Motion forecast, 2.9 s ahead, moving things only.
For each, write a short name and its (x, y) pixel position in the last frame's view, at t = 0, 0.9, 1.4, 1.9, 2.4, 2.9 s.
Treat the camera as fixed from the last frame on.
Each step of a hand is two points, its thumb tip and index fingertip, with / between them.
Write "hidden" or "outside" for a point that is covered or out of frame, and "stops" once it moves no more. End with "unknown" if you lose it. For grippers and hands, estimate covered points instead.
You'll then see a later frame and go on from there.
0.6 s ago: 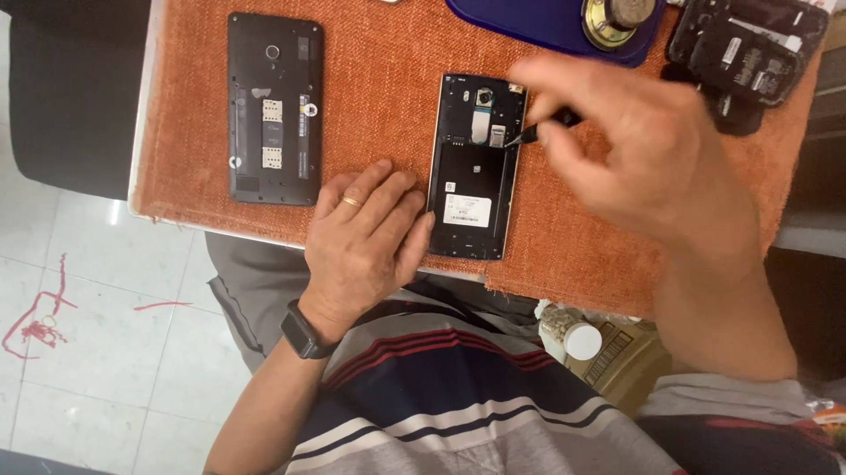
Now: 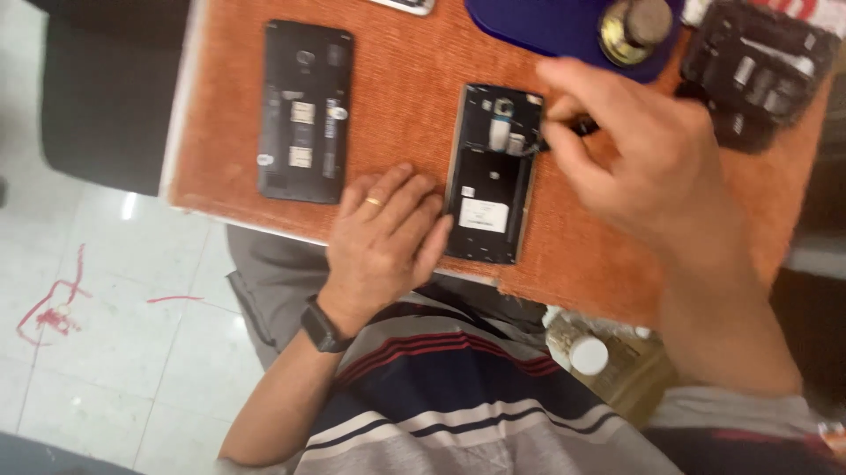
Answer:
right hand: (561, 110)/(547, 68) (583, 108)/(559, 78) (568, 114)/(550, 91) (574, 126)/(551, 90) (558, 122)/(556, 106) (563, 147)/(535, 114)

